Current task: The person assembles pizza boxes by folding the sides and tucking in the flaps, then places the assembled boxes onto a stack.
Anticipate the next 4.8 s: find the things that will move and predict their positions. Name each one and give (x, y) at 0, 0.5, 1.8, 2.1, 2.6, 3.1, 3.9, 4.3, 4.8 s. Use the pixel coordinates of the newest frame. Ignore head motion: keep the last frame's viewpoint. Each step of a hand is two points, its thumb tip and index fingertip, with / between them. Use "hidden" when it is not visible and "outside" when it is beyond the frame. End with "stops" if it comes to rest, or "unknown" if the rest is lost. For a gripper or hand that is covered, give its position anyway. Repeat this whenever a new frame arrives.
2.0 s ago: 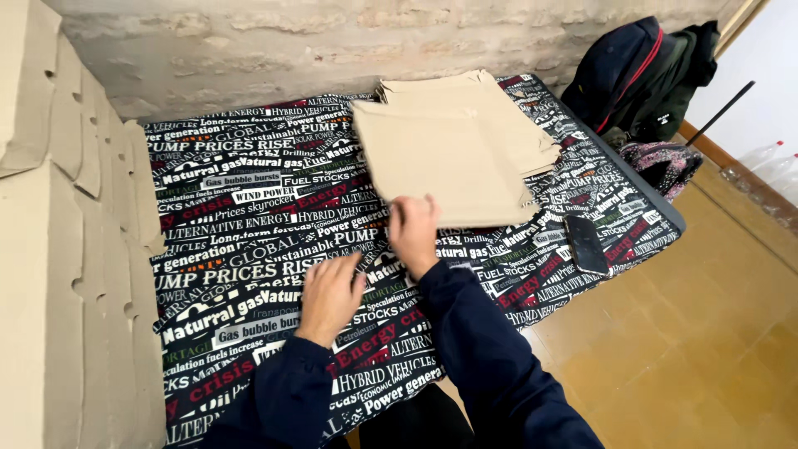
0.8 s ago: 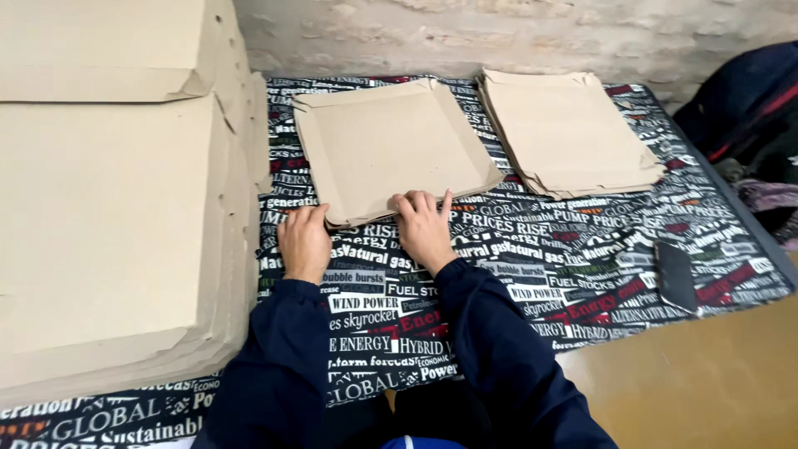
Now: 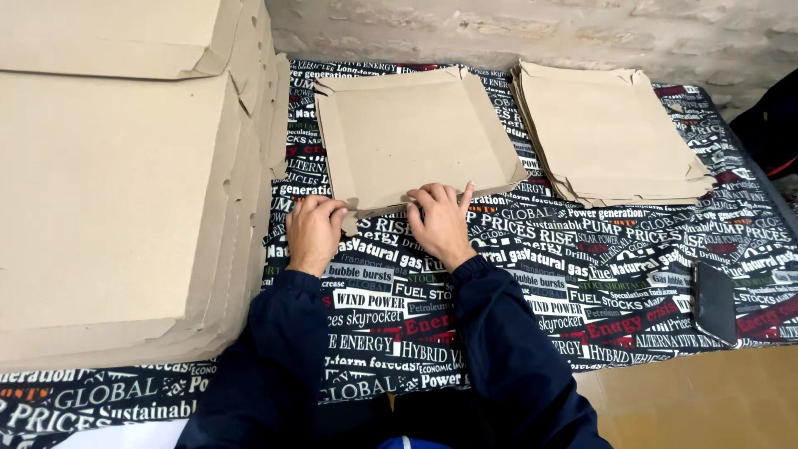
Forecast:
left hand: (345, 212)/(344, 209) (336, 200)/(337, 197) (350, 217)/(348, 214) (353, 213)/(355, 210) (360, 211)/(358, 208) (325, 219)/(329, 205) (354, 216)/(352, 213) (363, 214)/(363, 213) (333, 199)/(329, 182)
right hand: (411, 206)/(409, 197) (407, 216)/(407, 201) (379, 207)/(385, 208) (381, 207)/(384, 209) (388, 211)/(387, 202) (390, 239)/(393, 220) (388, 209)/(396, 208) (385, 210)/(395, 209) (377, 224)/(388, 225)

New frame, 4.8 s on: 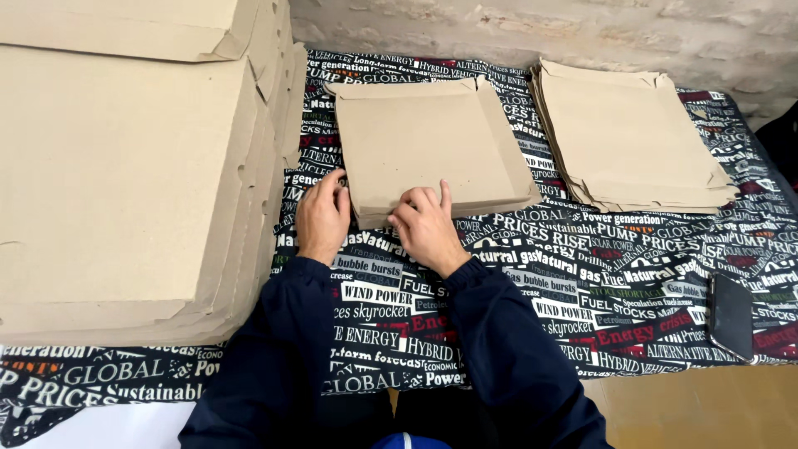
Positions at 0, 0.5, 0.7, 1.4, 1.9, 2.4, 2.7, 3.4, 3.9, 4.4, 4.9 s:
brown cardboard pizza box lid: (431, 147) (426, 166) (421, 156) (413, 140) (449, 143) (458, 145) stops
brown cardboard pizza box base: (431, 152) (426, 171) (421, 161) (413, 145) (449, 148) (458, 150) stops
left hand: (345, 190)/(343, 173) (343, 203)/(350, 201) (363, 212)/(370, 213) (350, 191)/(346, 184) (391, 202)/(397, 195) (365, 211)/(368, 202) (358, 202)/(363, 200) (373, 203)/(373, 200) (374, 206)/(376, 204) (379, 212)/(383, 205) (372, 202)/(373, 197)
right hand: (389, 217)/(400, 220) (412, 253)/(412, 234) (436, 235)/(433, 217) (419, 222)/(414, 215) (430, 209)/(425, 205) (438, 202)/(443, 205) (436, 198)/(443, 201) (416, 202)/(424, 202) (416, 202)/(424, 202) (413, 204)/(420, 205) (419, 201)/(421, 201)

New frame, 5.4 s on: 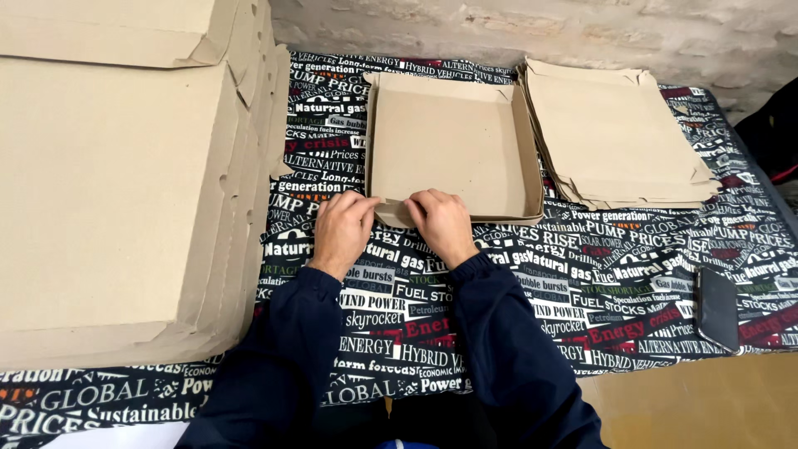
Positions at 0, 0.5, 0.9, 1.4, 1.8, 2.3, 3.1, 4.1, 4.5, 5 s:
brown cardboard pizza box lid: (450, 147) (451, 148) (449, 146) (452, 148) (451, 145) (450, 146) (448, 148) (429, 201) (406, 150) (416, 140)
brown cardboard pizza box base: (450, 152) (451, 153) (449, 151) (452, 153) (451, 150) (450, 151) (448, 153) (429, 204) (406, 155) (416, 145)
left hand: (372, 208)/(379, 202) (365, 212)/(382, 202) (365, 206)/(374, 197) (362, 209)/(369, 202) (370, 208)/(369, 205) (378, 207)/(375, 205) (359, 206)/(366, 190) (332, 205)/(347, 196) (366, 217)/(379, 213) (326, 198)/(338, 183)
right hand: (408, 202)/(411, 202) (408, 202)/(410, 202) (403, 220)/(404, 217) (400, 216)/(404, 215) (400, 213)/(405, 215) (395, 214)/(403, 215) (407, 219)/(410, 213) (402, 290)/(395, 283) (465, 208)/(454, 196) (403, 221)/(399, 206)

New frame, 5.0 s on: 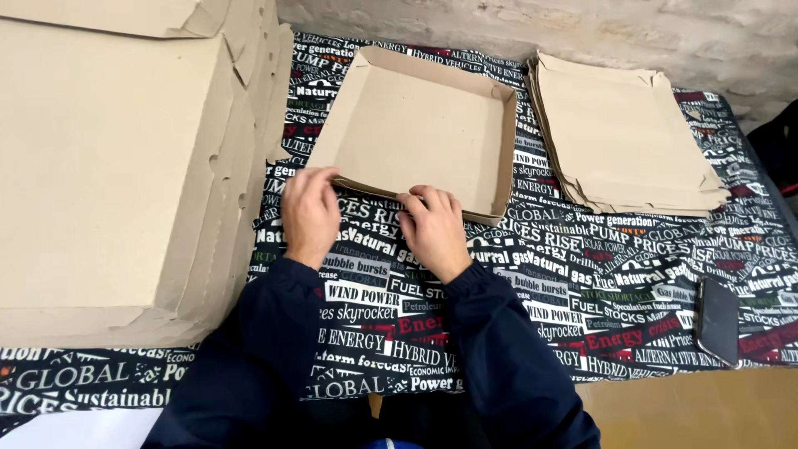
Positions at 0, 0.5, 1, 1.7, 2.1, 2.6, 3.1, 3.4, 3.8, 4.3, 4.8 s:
brown cardboard pizza box lid: (420, 131) (424, 133) (429, 134) (431, 136) (430, 135) (431, 137) (422, 137) (399, 155) (422, 136) (437, 137) (446, 137)
brown cardboard pizza box base: (420, 136) (424, 138) (430, 139) (431, 140) (430, 139) (431, 141) (422, 141) (399, 159) (423, 141) (438, 142) (446, 142)
left hand: (324, 186)/(337, 172) (312, 192)/(319, 183) (339, 186)/(336, 184) (340, 186)/(341, 180) (333, 180)/(334, 165) (336, 180)/(338, 167) (341, 182)/(340, 168) (328, 188)/(330, 163) (375, 219)/(388, 194) (332, 185)/(337, 170) (356, 193)/(351, 190)
right hand: (402, 215)/(399, 199) (426, 204)/(430, 202) (426, 206)/(430, 206) (422, 210)/(428, 206) (414, 213)/(425, 194) (406, 217)/(421, 203) (432, 192)/(449, 200) (448, 187)/(461, 202) (468, 170)/(473, 165) (404, 213)/(417, 192) (424, 200)/(440, 197)

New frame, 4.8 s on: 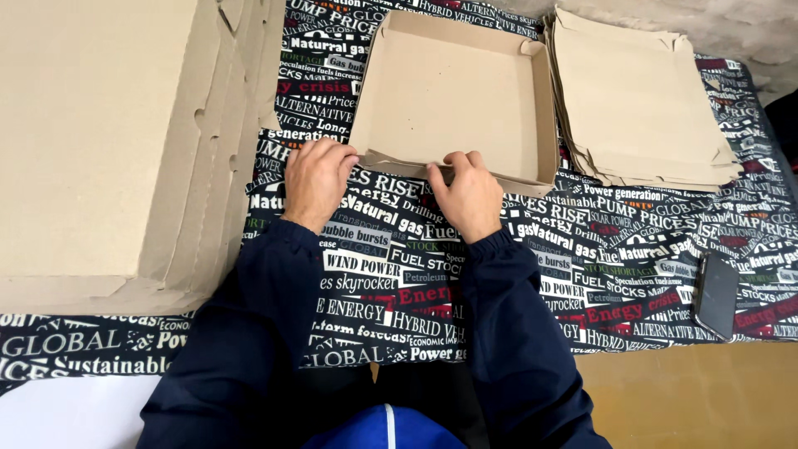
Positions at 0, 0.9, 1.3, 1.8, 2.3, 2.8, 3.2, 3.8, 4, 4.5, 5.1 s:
brown cardboard pizza box lid: (456, 100) (462, 100) (461, 99) (464, 100) (465, 96) (492, 67) outside (484, 92) (479, 97) (485, 112) (478, 113)
brown cardboard pizza box base: (456, 105) (462, 106) (461, 105) (463, 106) (463, 104) (455, 116) (462, 103) (469, 115) stops
left hand: (358, 159)/(353, 156) (371, 156)/(372, 144) (366, 159)/(360, 141) (371, 165)/(365, 143) (372, 165)/(366, 142) (370, 160)/(362, 136) (378, 157)/(358, 116) (388, 175)/(367, 133) (376, 168)/(363, 142) (367, 161)/(347, 132) (371, 162)/(382, 149)
right hand: (430, 168)/(447, 166) (410, 176)/(426, 165) (412, 175)/(426, 165) (382, 170)/(392, 166) (400, 160)/(399, 149) (426, 62)/(415, 46) outside (593, 181)/(586, 156) (564, 195)/(562, 178) (537, 208)/(535, 199) (557, 199)/(580, 188)

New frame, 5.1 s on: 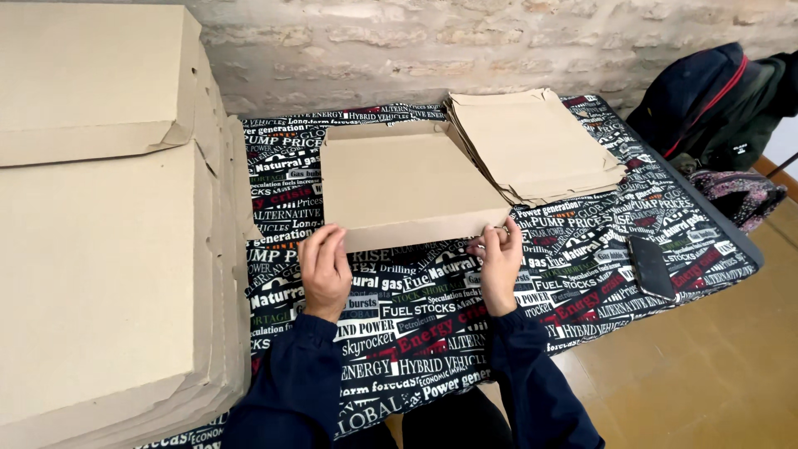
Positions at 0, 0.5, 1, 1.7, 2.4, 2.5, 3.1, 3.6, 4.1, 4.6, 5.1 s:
brown cardboard pizza box lid: (409, 185) (413, 174) (406, 170) (407, 169) (410, 180) (410, 175) (270, 190) outside outside outside outside
left hand: (340, 241)/(345, 229) (342, 232)/(346, 220) (348, 230)/(352, 223) (369, 250)/(354, 217) (360, 244)/(340, 225) (349, 244)/(322, 227) outside/(116, 405) outside outside (186, 364)/(87, 354) (187, 362)/(74, 342)
right hand: (490, 229)/(504, 217) (487, 227)/(503, 213) (485, 220)/(497, 209) (484, 211)/(490, 197) (536, 218)/(527, 204) (528, 215)/(512, 208) (516, 210)/(502, 212) (499, 213)/(491, 222) (485, 208)/(481, 219) (480, 212)/(473, 220) (468, 217)/(463, 223)

